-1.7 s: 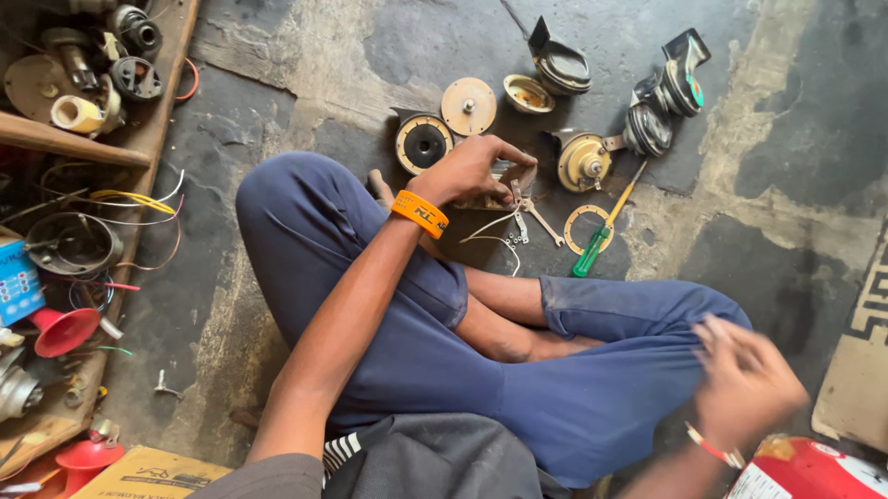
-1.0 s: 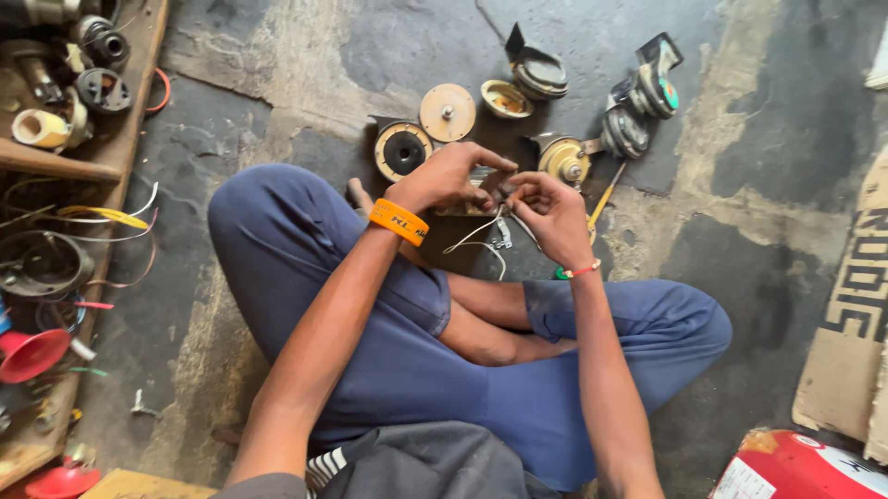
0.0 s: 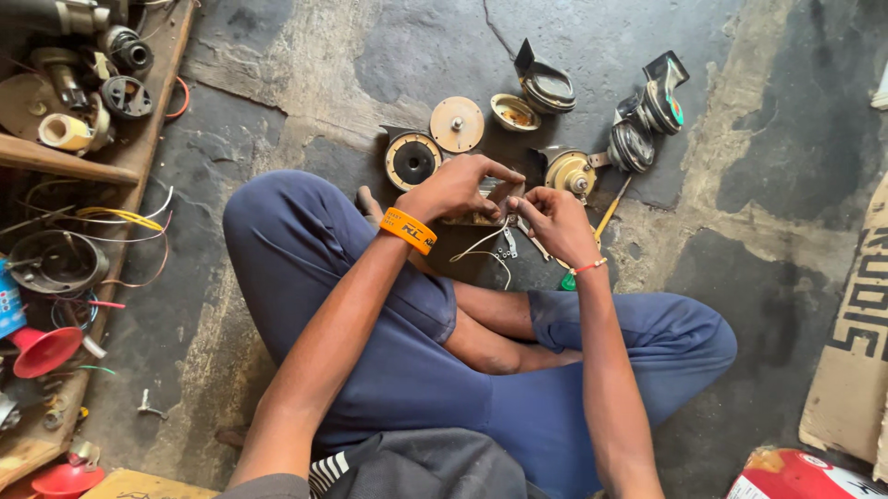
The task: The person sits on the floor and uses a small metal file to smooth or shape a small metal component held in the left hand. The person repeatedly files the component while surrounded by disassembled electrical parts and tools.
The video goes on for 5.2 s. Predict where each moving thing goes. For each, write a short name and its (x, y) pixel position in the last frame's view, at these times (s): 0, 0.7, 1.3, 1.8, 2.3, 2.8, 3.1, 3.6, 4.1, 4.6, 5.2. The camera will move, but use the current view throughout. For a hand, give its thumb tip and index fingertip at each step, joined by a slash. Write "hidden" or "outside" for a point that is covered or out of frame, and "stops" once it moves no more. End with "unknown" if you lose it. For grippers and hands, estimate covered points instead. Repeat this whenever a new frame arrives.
small flat metal contact strip: (511, 201) (517, 198) (515, 204) (522, 191) (515, 202) (528, 183) (529, 192) (520, 193) (521, 188) (517, 201) (524, 190)
right hand: (512, 204)/(523, 217) (517, 201)/(520, 217) (516, 201)/(522, 219) (519, 197)/(524, 217) (519, 197)/(522, 215) (539, 191)/(534, 180) (528, 201)/(525, 182) (523, 188)/(522, 190) (523, 187)/(528, 206) (521, 195)/(527, 217) (525, 192)/(530, 216)

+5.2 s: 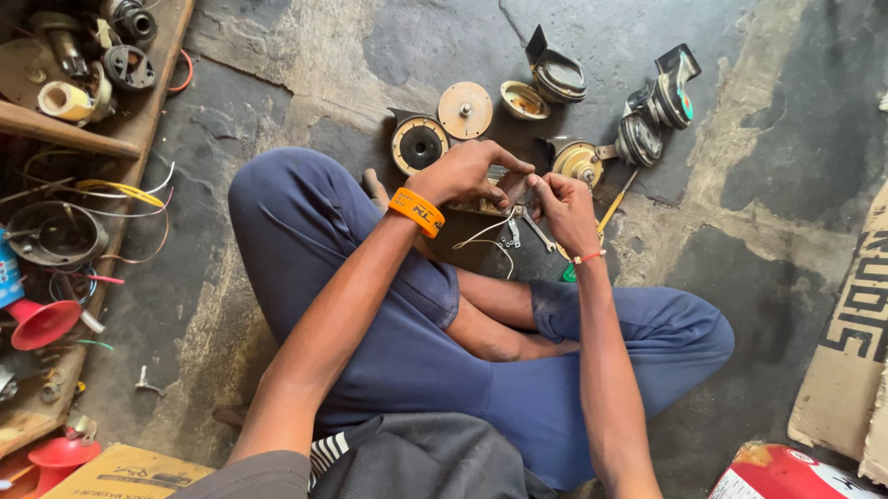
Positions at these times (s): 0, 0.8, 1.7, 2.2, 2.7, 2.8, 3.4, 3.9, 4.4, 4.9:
small flat metal contact strip: (529, 180) (521, 193) (521, 193) (542, 172) (534, 186) (516, 195) (517, 197) (526, 187) (520, 194) (524, 186)

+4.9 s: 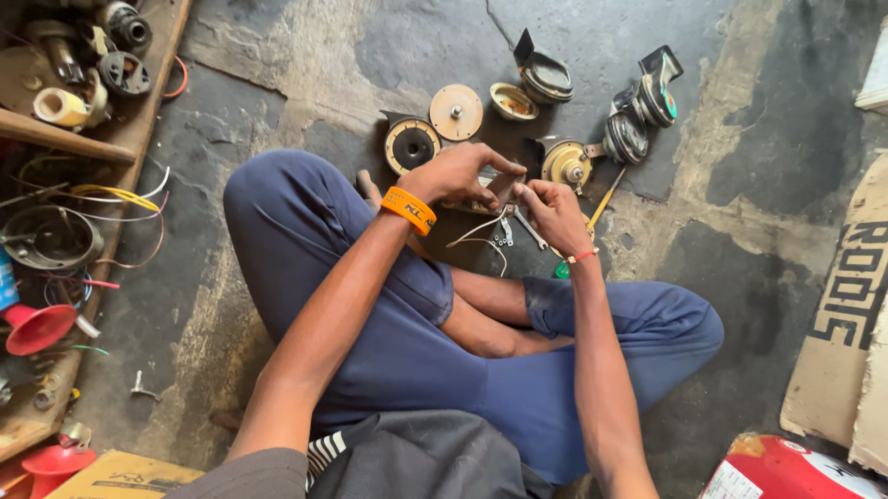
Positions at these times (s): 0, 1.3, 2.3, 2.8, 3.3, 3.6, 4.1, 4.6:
small flat metal contact strip: (516, 187) (527, 181) (520, 188) (518, 184) (515, 187) (512, 191) (531, 175) (543, 189)
right hand: (517, 191)/(524, 216) (530, 190)/(528, 179) (521, 188)/(520, 198) (517, 187)/(520, 206) (518, 183)/(521, 207) (514, 185)/(519, 210) (530, 176)/(533, 196) (548, 189)/(542, 184)

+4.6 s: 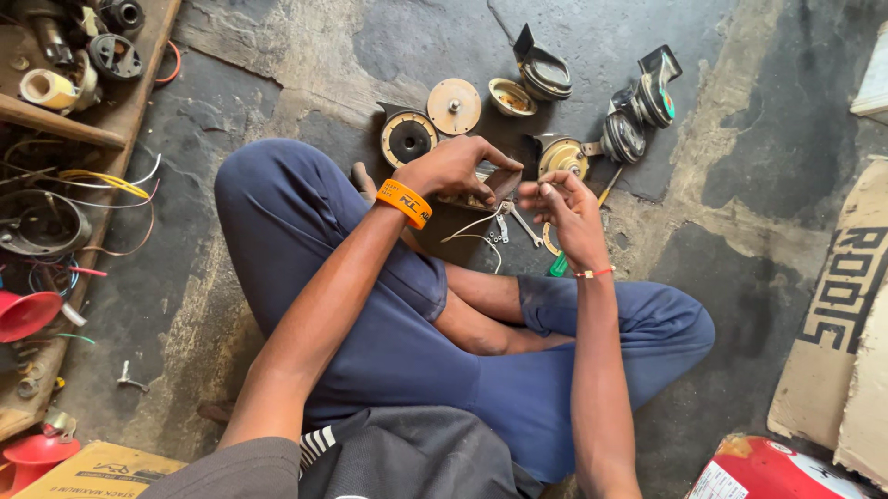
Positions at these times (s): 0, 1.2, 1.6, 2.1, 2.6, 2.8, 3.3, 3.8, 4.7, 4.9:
small flat metal contact strip: (540, 187) (519, 186) (520, 188) (517, 186) (532, 187) (530, 189) (521, 187) stops
right hand: (545, 187)/(538, 182) (517, 186)/(519, 198) (520, 187)/(521, 200) (519, 184)/(522, 197) (542, 186)/(528, 184) (537, 187)/(530, 190) (523, 184)/(523, 193) (518, 183)/(524, 207) stops

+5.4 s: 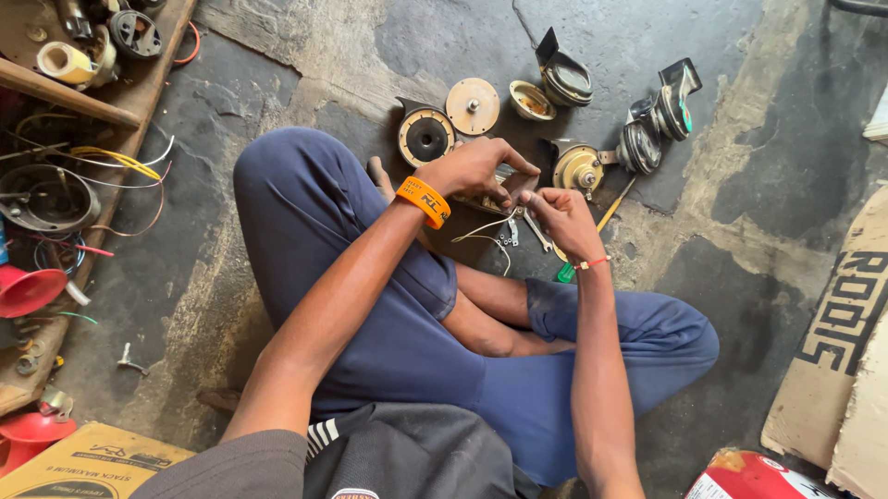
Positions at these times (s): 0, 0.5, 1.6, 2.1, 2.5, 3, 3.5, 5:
small flat metal contact strip: (523, 197) (528, 188) (528, 181) (544, 175) (555, 178) (538, 171) (518, 188) (525, 188)
right hand: (526, 191)/(535, 217) (527, 189)/(532, 214) (527, 183)/(533, 209) (545, 174)/(540, 198) (558, 184)/(550, 174) (548, 172)/(543, 170) (522, 185)/(524, 196) (530, 177)/(533, 196)

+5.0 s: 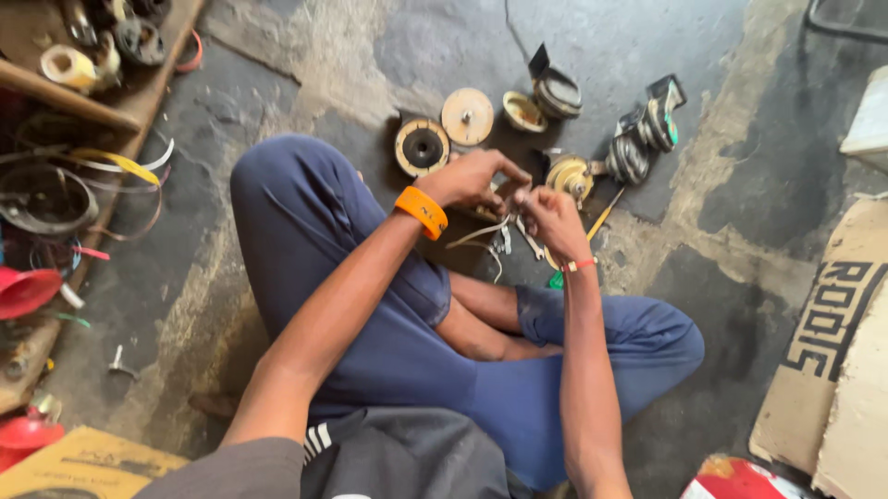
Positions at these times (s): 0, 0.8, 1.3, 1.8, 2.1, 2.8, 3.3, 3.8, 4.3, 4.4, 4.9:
small flat metal contact strip: (518, 197) (523, 188) (520, 194) (519, 194) (525, 186) (519, 200) (551, 172) (570, 190) (576, 233) (576, 232) (527, 207)
left hand: (498, 206)/(527, 176) (500, 211)/(528, 176) (499, 210)/(526, 176) (498, 214)/(526, 176) (501, 216)/(528, 177) (519, 187)/(514, 179) (531, 162)/(533, 171) (550, 179)/(549, 187) (557, 225)/(564, 242) (557, 229)/(564, 246) (370, 168)/(332, 114)
right hand: (523, 186)/(525, 205) (519, 192)/(523, 210) (521, 187)/(527, 206) (521, 189)/(528, 206) (528, 187)/(537, 199) (524, 206)/(519, 200) (563, 331)/(570, 296) (571, 296)/(572, 291) (590, 232)/(584, 221) (591, 237)/(581, 226) (536, 213)/(529, 202)

